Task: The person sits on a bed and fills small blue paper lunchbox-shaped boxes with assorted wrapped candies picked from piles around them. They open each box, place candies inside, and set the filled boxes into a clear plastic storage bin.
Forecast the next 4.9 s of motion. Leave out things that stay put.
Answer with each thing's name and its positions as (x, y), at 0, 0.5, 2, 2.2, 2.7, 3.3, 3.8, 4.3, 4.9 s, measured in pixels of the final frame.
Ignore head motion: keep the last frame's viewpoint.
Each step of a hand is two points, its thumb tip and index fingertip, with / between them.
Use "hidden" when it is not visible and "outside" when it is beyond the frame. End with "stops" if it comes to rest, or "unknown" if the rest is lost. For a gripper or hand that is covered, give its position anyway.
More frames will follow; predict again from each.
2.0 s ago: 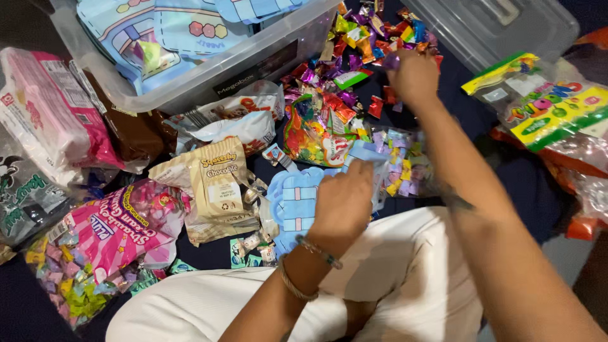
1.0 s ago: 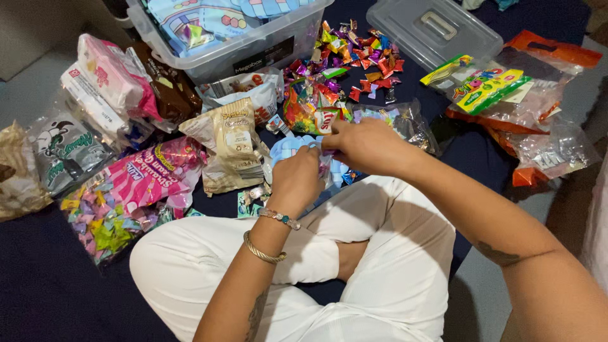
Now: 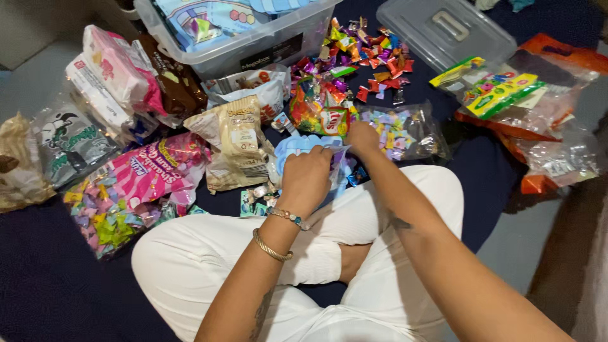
blue lunchbox-shaped pouch: (334, 171) (333, 177) (301, 161) (291, 161) (278, 140) (271, 148) (273, 141) stops
left hand: (321, 176)/(326, 160) (328, 175)/(330, 148) (293, 169)/(292, 149) (289, 165)/(286, 143) (272, 149)/(273, 130) (272, 156)/(265, 140) (273, 154)/(267, 132) stops
right hand: (344, 138)/(355, 130) (329, 175)/(329, 169) (309, 133)/(308, 128) (300, 157)/(296, 155) (244, 104)/(229, 105) (237, 105)/(240, 105) (242, 105)/(242, 106) (243, 113)/(247, 112) (250, 109)/(253, 110)

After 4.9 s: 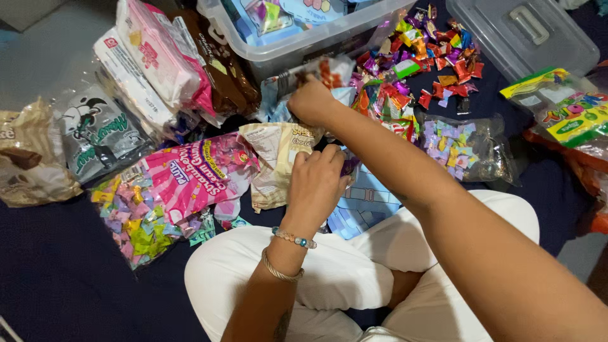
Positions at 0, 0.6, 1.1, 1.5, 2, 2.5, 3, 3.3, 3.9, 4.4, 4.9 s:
blue lunchbox-shaped pouch: (349, 167) (348, 166) (354, 174) (298, 141) (323, 172) (303, 190) (310, 204) (319, 210) (258, 222) (180, 237) (184, 240)
green and white wrapped candy: hidden hidden hidden hidden hidden (302, 230) (344, 219) hidden hidden hidden hidden
left hand: (348, 181)/(343, 158) (353, 183)/(338, 151) (354, 188)/(348, 157) (292, 169)/(282, 126) (317, 195)/(310, 156) (301, 212)/(290, 171) (312, 221)/(306, 184) (319, 231)/(320, 193) (248, 244)/(240, 199) (174, 262)/(165, 216) (184, 265)/(174, 225)
right hand: (303, 110)/(306, 111) (343, 101)/(343, 104) (383, 144)/(376, 135) (336, 183)/(331, 179) (303, 213)/(308, 205) (307, 226)/(305, 221) (345, 226)/(345, 216) (328, 217)/(323, 201) (284, 165)/(279, 150) (234, 177)/(226, 166) (223, 173)/(222, 169)

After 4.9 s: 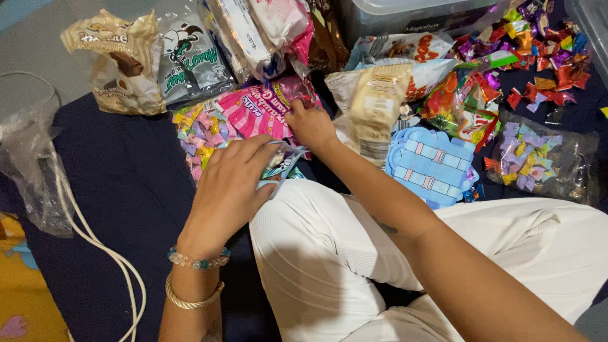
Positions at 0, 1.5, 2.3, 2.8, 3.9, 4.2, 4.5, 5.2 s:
blue lunchbox-shaped pouch: (280, 163) (412, 153) (497, 156) (481, 163) (464, 141) (458, 139) (468, 132) (440, 139)
left hand: (274, 186)/(277, 146) (444, 181)/(482, 155) (546, 180)/(545, 159) (569, 171)/(553, 169) (521, 148)/(502, 146) (521, 134)/(503, 137) (521, 131)/(505, 132) (492, 107)/(484, 111)
right hand: (295, 123)/(295, 119) (471, 230)/(469, 209) (593, 191)/outside (567, 196)/(593, 188) (554, 156)/(571, 157) (557, 144)/(564, 140) (549, 145)/(550, 130) (534, 147)/(550, 150)

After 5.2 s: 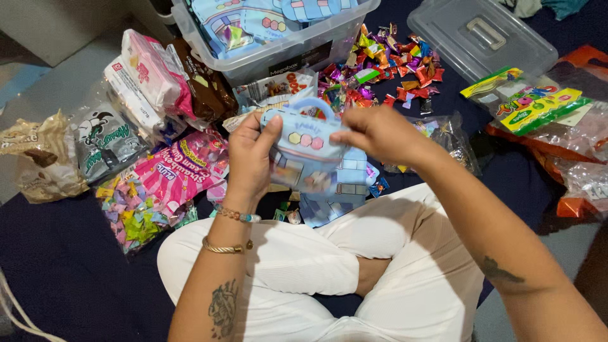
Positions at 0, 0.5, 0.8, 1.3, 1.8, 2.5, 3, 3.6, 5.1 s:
blue lunchbox-shaped pouch: (306, 150) (335, 71) outside (237, 22) stops
blue lunchbox-shaped pouch: (344, 171) (344, 171) (344, 171) (344, 171) (344, 171) (344, 173) (338, 177) (366, 151) (354, 126)
clear bag of pastel candies: (439, 144) (439, 144) (439, 144) (422, 137) (424, 142) (417, 141) (439, 137) stops
left hand: (275, 119)/(280, 123) (342, 117)/(311, 56) outside (375, 136)/(383, 120) (371, 177)/(390, 162) (338, 177)/(337, 145) (326, 161)/(322, 161) (339, 159)/(340, 164) (325, 113)/(328, 90)
right hand: (335, 138)/(353, 137) (323, 45)/(334, 61) (285, 5)/outside (448, 141)/(448, 139) (442, 151)/(436, 145) (440, 148)/(440, 146) (353, 165)/(357, 144) (381, 147)/(400, 124) (366, 141)/(371, 135)

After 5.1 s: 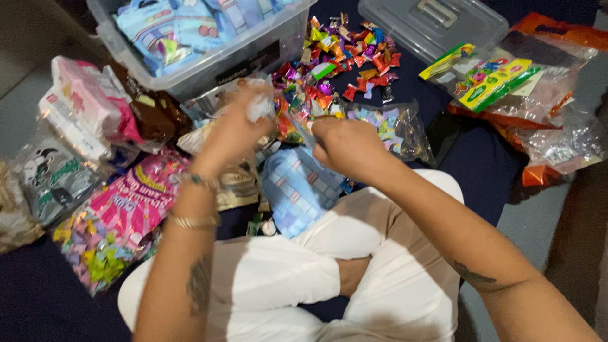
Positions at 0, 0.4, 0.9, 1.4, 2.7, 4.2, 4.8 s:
blue lunchbox-shaped pouch: (169, 33) (161, 35) (148, 5) (152, 30) stops
blue lunchbox-shaped pouch: (304, 131) (292, 40) (294, 61) (334, 127) (390, 132) (382, 152) (380, 157)
clear bag of pastel candies: (391, 131) (391, 131) (391, 131) (391, 131) (381, 116) (391, 125) (391, 125)
pastel wrapped candies: hidden hidden hidden hidden hidden (429, 124) (377, 150)
left hand: (269, 122)/(269, 98) (208, 29)/(175, 26) (191, 11)/(186, 8) (315, 129)/(312, 115) (355, 151)/(359, 145) (352, 161)/(356, 154) (362, 172)/(355, 150)
right hand: (317, 145)/(321, 138) (310, 89)/(317, 79) (321, 94)/(328, 86) (346, 132)/(352, 126) (392, 139)/(391, 114) (425, 130)/(421, 128) (385, 161)/(372, 142)

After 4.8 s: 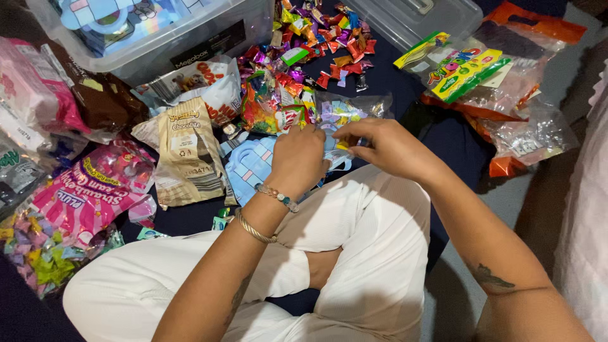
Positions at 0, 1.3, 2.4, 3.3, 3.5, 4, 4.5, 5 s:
blue lunchbox-shaped pouch: (333, 152) (337, 145) (318, 159) (299, 122) (298, 123) (297, 117) (288, 126) (283, 131)
purple and gold wrapped candies: hidden hidden hidden hidden hidden (303, 5) outside (307, 17)
left hand: (326, 166)/(320, 142) (327, 164)/(323, 141) (311, 171)/(303, 149) (290, 139)/(285, 116) (287, 138)/(282, 119) (287, 135)/(284, 115) (280, 143)/(273, 125) (273, 151)/(266, 132)
right hand: (348, 154)/(335, 134) (374, 139)/(374, 125) (332, 140)/(326, 127) (330, 28)/(335, 26) (320, 21)/outside (303, 14)/(305, 3) (305, 0)/outside (301, 29)/(307, 13)

